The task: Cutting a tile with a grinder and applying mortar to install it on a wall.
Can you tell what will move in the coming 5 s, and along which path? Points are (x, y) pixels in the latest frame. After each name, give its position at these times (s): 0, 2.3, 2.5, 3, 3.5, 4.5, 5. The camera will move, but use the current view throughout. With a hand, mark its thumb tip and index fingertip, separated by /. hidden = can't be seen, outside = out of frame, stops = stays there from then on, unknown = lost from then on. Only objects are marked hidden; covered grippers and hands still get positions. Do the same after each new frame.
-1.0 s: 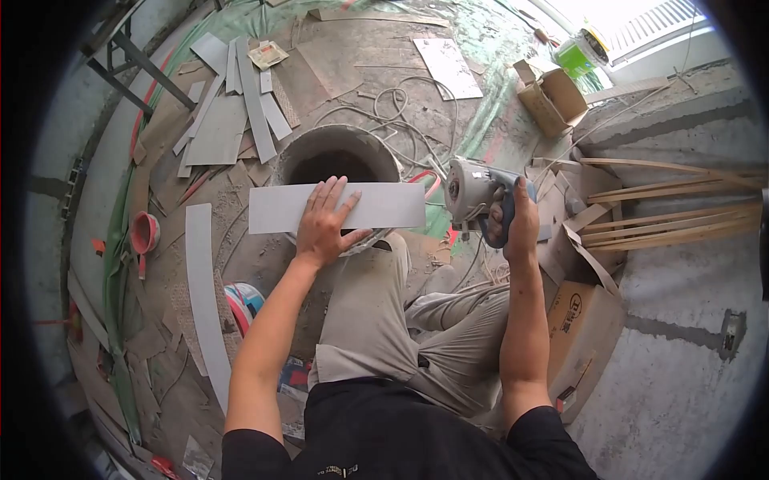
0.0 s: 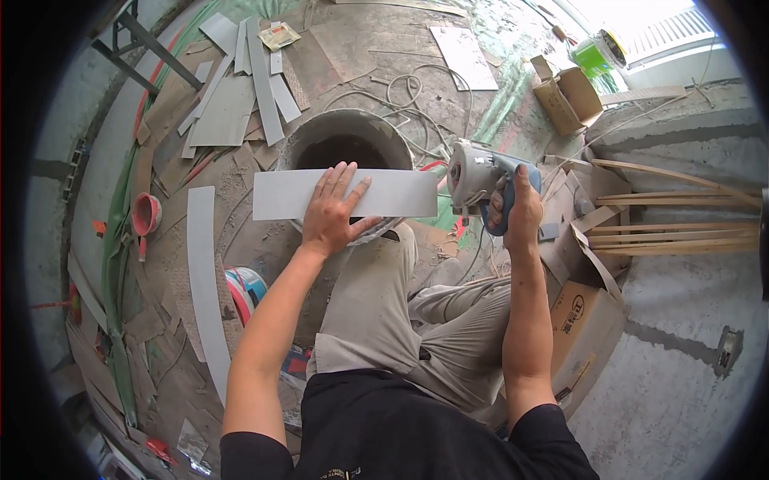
blue and gray handheld tile grinder: (491, 182) (472, 162) stops
right hand: (527, 166)/(499, 182) (509, 141)/(487, 160) stops

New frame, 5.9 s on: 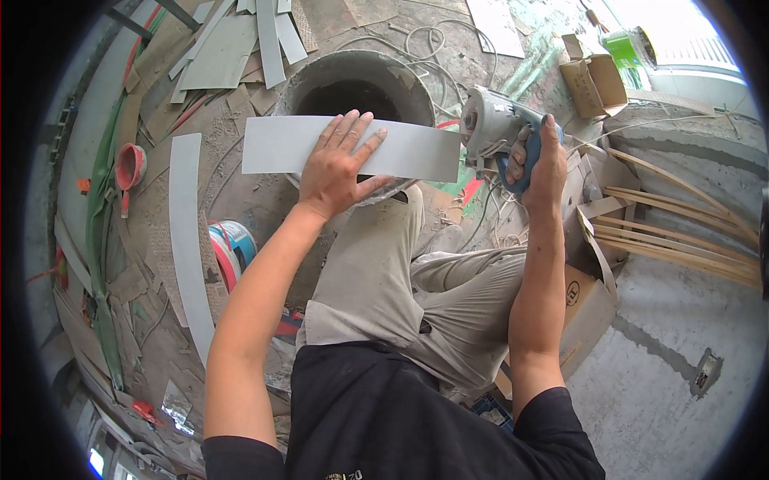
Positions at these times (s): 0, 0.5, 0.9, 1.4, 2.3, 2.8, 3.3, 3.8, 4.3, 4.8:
blue and gray handheld tile grinder: (505, 131) (504, 130) (506, 132) hidden hidden (505, 142) (505, 145) (506, 148) stops

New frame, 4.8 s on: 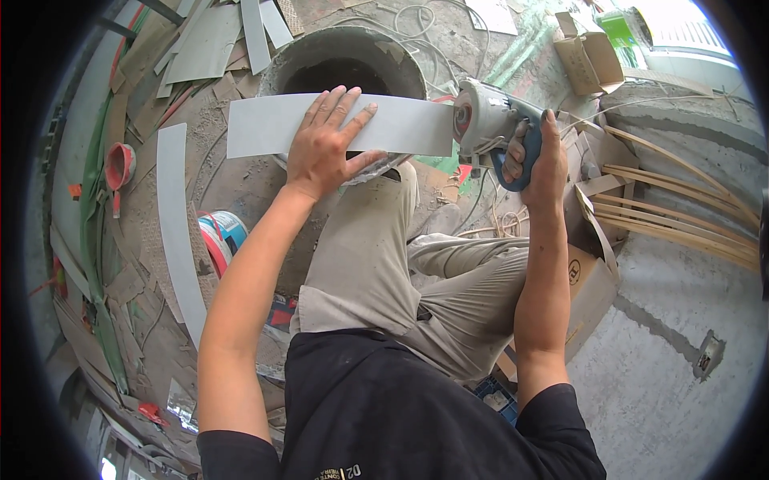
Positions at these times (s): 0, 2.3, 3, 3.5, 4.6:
blue and gray handheld tile grinder: (501, 125) (500, 142) (501, 147) (497, 153) (537, 146)
right hand: (551, 113)/(520, 131) (552, 130)/(520, 148) (553, 136)/(520, 152) (549, 138)/(517, 154) (563, 154)/(538, 160)

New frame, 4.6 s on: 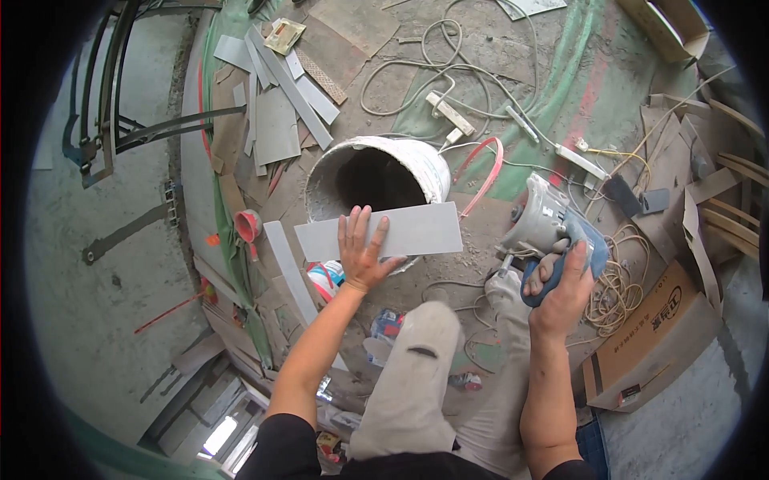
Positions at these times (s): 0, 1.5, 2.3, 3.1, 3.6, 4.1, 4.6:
gray rectangular tile: (380, 233) (429, 193) stops
blue and gray handheld tile grinder: (553, 234) (513, 184) (497, 212) (493, 213) (495, 203) (493, 197) (495, 184)
left hand: (405, 257)/(385, 217) (428, 193)/(412, 200) (431, 191)/(412, 196) stops
right hand: (584, 244)/(557, 248) (551, 197)/(518, 208) (527, 229)/(504, 238) (526, 232)/(502, 241) (531, 221)/(505, 231) (533, 214)/(505, 225) (538, 199)/(508, 211)

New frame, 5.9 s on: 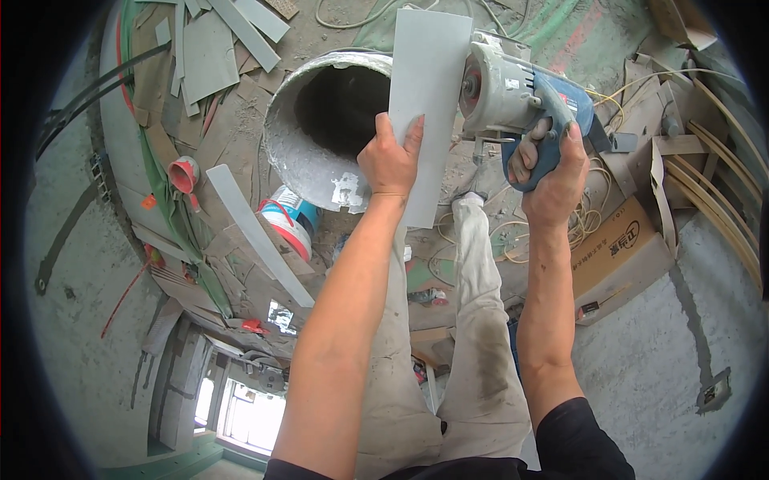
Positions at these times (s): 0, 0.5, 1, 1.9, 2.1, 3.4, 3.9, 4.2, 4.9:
gray rectangular tile: (423, 118) (423, 118) (423, 117) (421, 115) (423, 117) (410, 116) (406, 115) (417, 115) (436, 304)
blue and gray handheld tile grinder: (525, 100) (528, 92) (529, 82) (535, 54) (553, 66) (519, 156) (473, 149) (495, 137) (498, 180)
right hand: (578, 126)/(535, 130) (581, 119)/(539, 123) (585, 107)/(541, 111) (598, 76)/(549, 73) (622, 95)/(569, 81) (559, 150)/(534, 150) (508, 124)/(487, 134) (522, 120)/(513, 127) (486, 303)/(466, 285)

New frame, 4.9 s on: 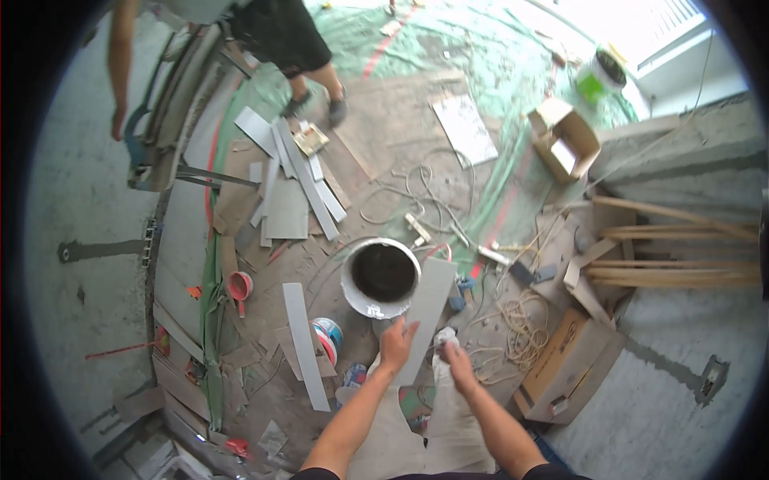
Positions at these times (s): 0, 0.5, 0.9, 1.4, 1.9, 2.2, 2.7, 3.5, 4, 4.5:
gray rectangular tile: (422, 320) (386, 381) (370, 404) (355, 418) (309, 420) (272, 413) (268, 422) (319, 427) (338, 432) (313, 426)
left hand: (418, 322)/(409, 323) (383, 389)/(368, 384) (366, 413)/(349, 407) (351, 429)/(333, 428) (302, 434)/(291, 425) (260, 424)/(261, 418) (257, 433)/(260, 424) (310, 438)/(298, 431) (329, 441)/(313, 437) (305, 436)/(295, 432)
right hand: (448, 342)/(438, 342) (419, 362)/(402, 358) (433, 340)/(415, 337) (396, 341)/(382, 330) (327, 357)/(316, 363) (282, 390)/(284, 389) (272, 388)/(270, 374) (381, 334)/(353, 324) (370, 358)/(365, 346) (335, 371)/(320, 363)

